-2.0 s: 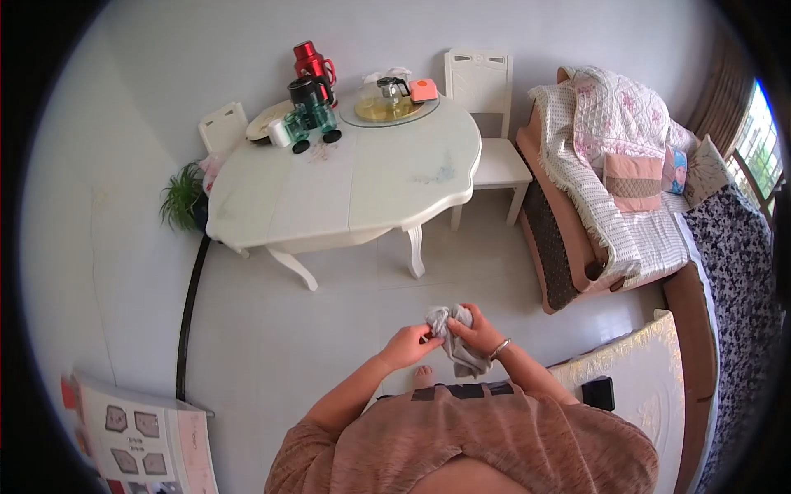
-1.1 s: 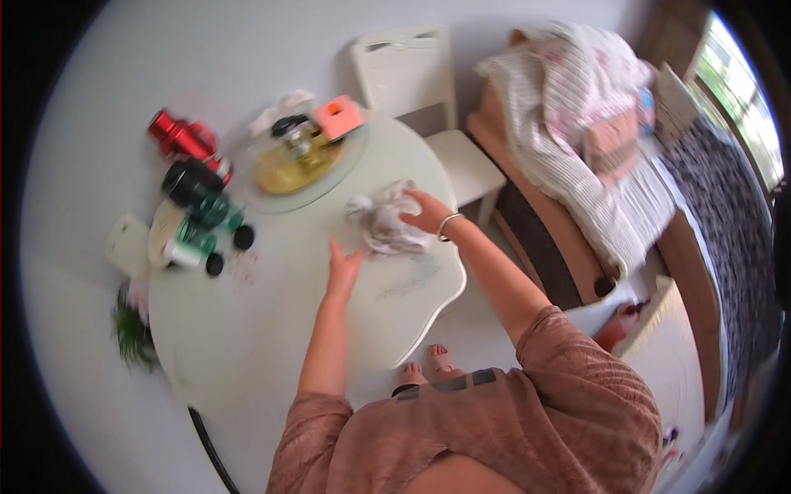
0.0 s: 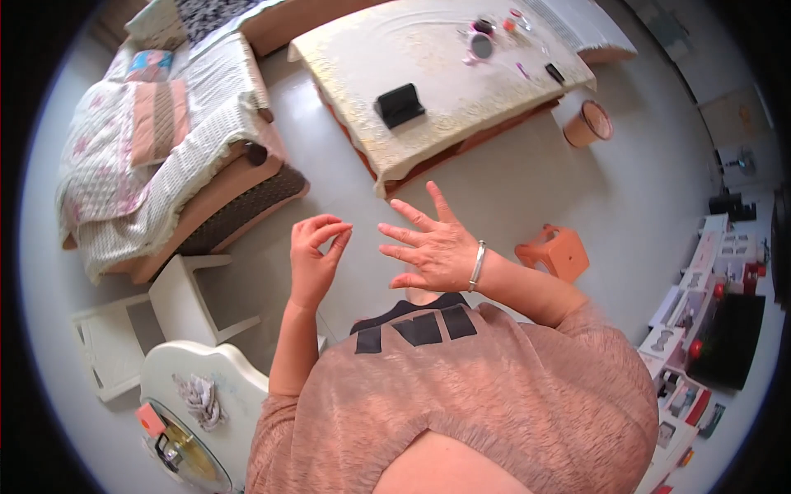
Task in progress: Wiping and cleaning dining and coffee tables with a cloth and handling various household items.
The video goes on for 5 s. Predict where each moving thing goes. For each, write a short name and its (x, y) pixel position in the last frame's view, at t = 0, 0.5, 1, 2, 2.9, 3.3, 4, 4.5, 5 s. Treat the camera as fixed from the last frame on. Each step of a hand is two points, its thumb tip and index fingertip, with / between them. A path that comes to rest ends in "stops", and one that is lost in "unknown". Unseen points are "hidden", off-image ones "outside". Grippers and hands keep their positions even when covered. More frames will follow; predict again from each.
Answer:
black phone stand: (399, 105) (399, 105) (399, 105) (399, 105) (399, 105) (399, 105) (390, 106) (331, 118) (201, 309)
left hand: (349, 237)/(348, 228) (459, 194)/(459, 189) (486, 193)/(478, 195) (310, 201)/(304, 195) (332, 102)/(332, 104) (381, 110)/(370, 104) (387, 126)/(378, 125) (332, 137)/(319, 139) (223, 310)/(208, 327)
right hand: (395, 285)/(387, 249) (458, 257)/(455, 234) (473, 250)/(477, 233) (455, 173)/(454, 177) (421, 105)/(427, 101) (414, 98)/(432, 96) (395, 110)/(405, 102) (354, 122)/(351, 110) (233, 275)/(217, 261)

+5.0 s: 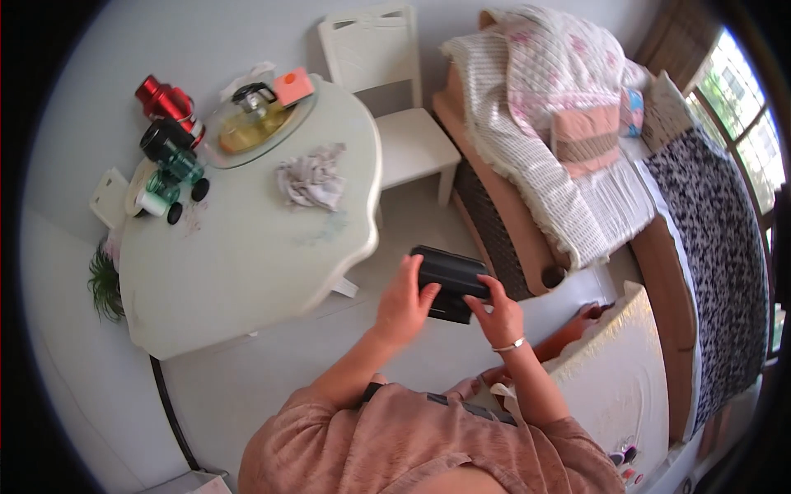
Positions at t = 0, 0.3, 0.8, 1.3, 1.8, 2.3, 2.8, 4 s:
black phone stand: (449, 283) (273, 230) (245, 224) stops
round pink mirror: (610, 462) (610, 462) (610, 462) (610, 462) (610, 462) (610, 462) (610, 462) (592, 478)
left hand: (434, 286)/(416, 258) (264, 232)/(246, 222) (229, 217)/(223, 220) (264, 223)/(253, 206) (462, 417)/(495, 404) (491, 481)/(507, 475) (573, 460)/(588, 447) (577, 476)/(583, 474)
right hand: (466, 300)/(482, 279) (294, 231)/(307, 212) (250, 212)/(263, 194) (369, 319)/(373, 311) (439, 451)/(438, 447) outside outside (576, 479)/(584, 471)

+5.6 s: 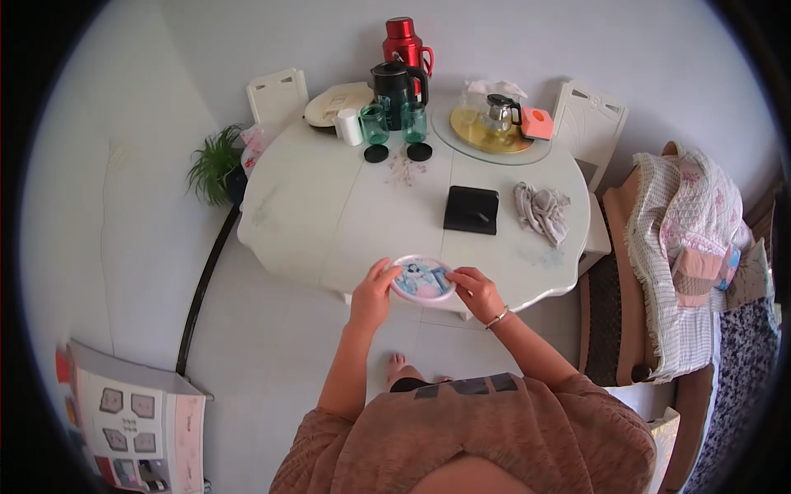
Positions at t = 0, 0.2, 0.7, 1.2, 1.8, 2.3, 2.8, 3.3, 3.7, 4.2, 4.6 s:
round pink mirror: (423, 279) (397, 224) (391, 219) (404, 213) stops
left hand: (388, 287)/(400, 272) (371, 231)/(380, 218) (372, 225)/(379, 216) (398, 218)/(400, 212) (513, 455)/(524, 455) outside outside outside outside outside outside
right hand: (459, 290)/(453, 279) (430, 240)/(424, 229) (419, 240)/(415, 228) (438, 276)/(442, 264) outside outside outside outside outside outside outside

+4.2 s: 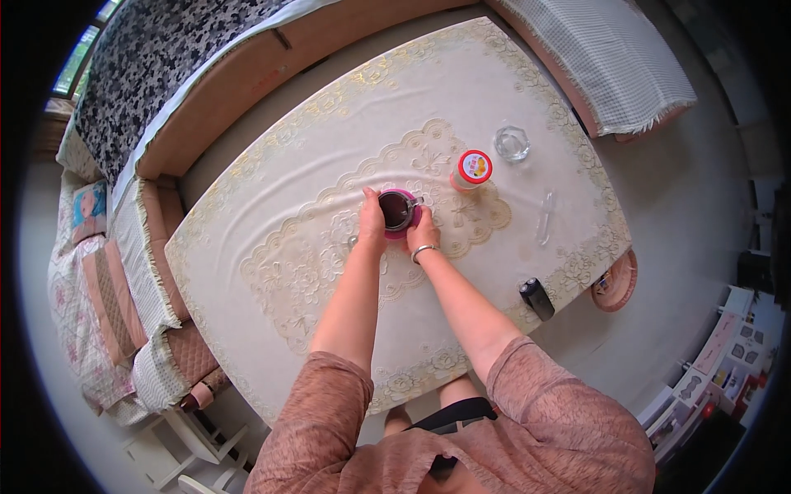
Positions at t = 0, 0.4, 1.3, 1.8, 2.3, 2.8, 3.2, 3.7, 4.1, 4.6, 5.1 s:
glass cup with pink saucer: (397, 212) (410, 225) (405, 257) (359, 331) (291, 460) outside outside outside outside outside outside
left hand: (365, 187)/(383, 193) (377, 206)/(396, 209) (371, 247)/(388, 238) (322, 313)/(348, 296) (266, 447)/(281, 432) outside outside outside outside outside outside
right hand: (415, 224)/(421, 204) (429, 233)/(431, 213) (434, 253)/(430, 232) (399, 303)/(390, 282) (314, 417)/(301, 409) outside outside outside outside outside outside

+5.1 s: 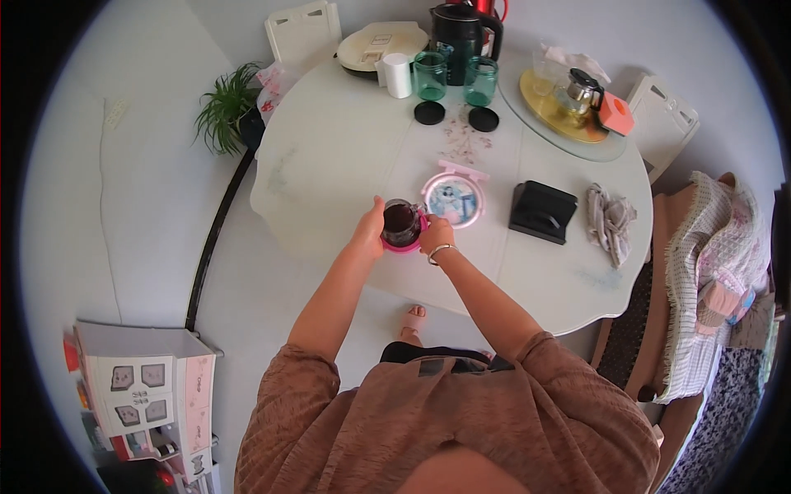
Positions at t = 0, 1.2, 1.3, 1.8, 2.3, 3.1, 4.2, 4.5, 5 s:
glass cup with pink saucer: (400, 225) (367, 186) stops
left hand: (377, 196)/(392, 212) (402, 176)/(396, 169) (492, 244)/(487, 236) outside outside outside outside outside outside
right hand: (426, 230)/(424, 217) (477, 317)/(471, 319) (504, 364)/(496, 366) (504, 493)/(498, 490) outside outside outside outside outside

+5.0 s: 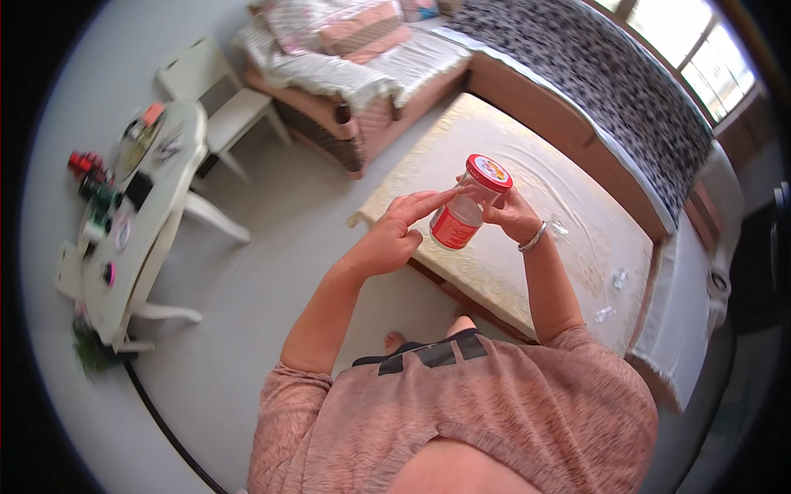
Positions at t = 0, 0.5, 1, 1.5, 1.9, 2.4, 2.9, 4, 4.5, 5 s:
glass jar with red lid: (470, 201) (208, 211) (129, 246) (96, 263) (83, 252) (92, 242) (98, 244) hidden hidden hidden
left hand: (413, 237)/(456, 195) (209, 271)/(203, 223) (147, 280)/(131, 257) (105, 280)/(96, 272) (93, 266)/(83, 260) (97, 260)/(91, 250) (104, 261)/(100, 250) (135, 274)/(138, 268) (196, 291)/(206, 284) (304, 325)/(322, 327)
right hand: (485, 214)/(466, 179) (228, 233)/(217, 195) (137, 252)/(137, 241) (99, 259)/(104, 258) (89, 252)/(89, 247) (96, 248)/(95, 236) (101, 250)/(103, 237) (162, 293)/(170, 290) (228, 328)/(240, 326) (318, 349)/(331, 349)

